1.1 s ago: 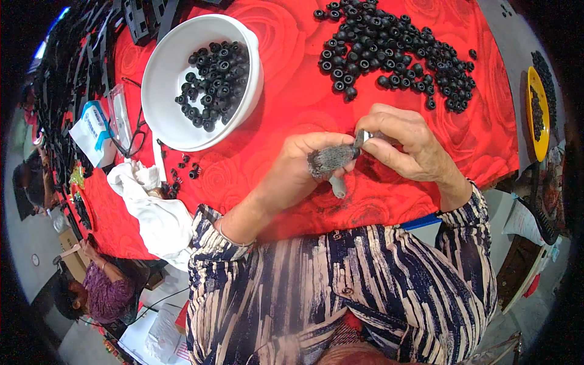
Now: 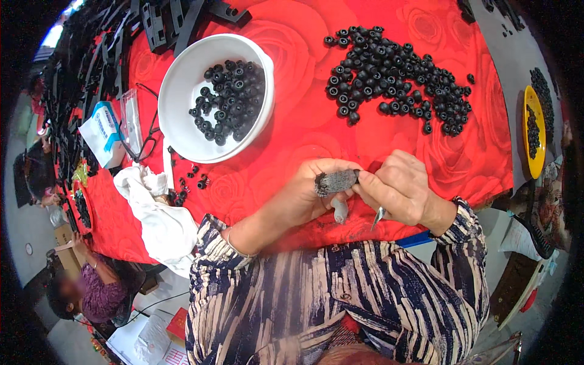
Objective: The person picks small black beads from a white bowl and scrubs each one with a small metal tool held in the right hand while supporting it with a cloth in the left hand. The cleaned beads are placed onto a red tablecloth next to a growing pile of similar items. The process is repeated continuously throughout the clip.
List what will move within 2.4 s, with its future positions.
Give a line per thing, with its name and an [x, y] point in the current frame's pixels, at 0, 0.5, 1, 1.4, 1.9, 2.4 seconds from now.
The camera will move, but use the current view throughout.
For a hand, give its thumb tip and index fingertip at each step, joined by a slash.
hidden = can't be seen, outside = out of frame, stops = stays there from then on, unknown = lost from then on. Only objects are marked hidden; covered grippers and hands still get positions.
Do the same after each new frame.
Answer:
small black bead: [357, 175] [355, 168] [346, 152] [340, 152] [347, 158] [349, 158]
small metal blade tool: [378, 216] [388, 195] [367, 191] [372, 156] [360, 149] [362, 147]
left hand: [342, 172]/[360, 171] [342, 175]/[355, 161] [332, 161]/[341, 145] [336, 164]/[339, 143] [344, 172]/[347, 148] [343, 175]/[349, 150]
right hand: [368, 191]/[364, 175] [367, 173]/[372, 166] [357, 179]/[350, 148] [370, 164]/[361, 148] [366, 154]/[361, 145] [367, 154]/[364, 144]

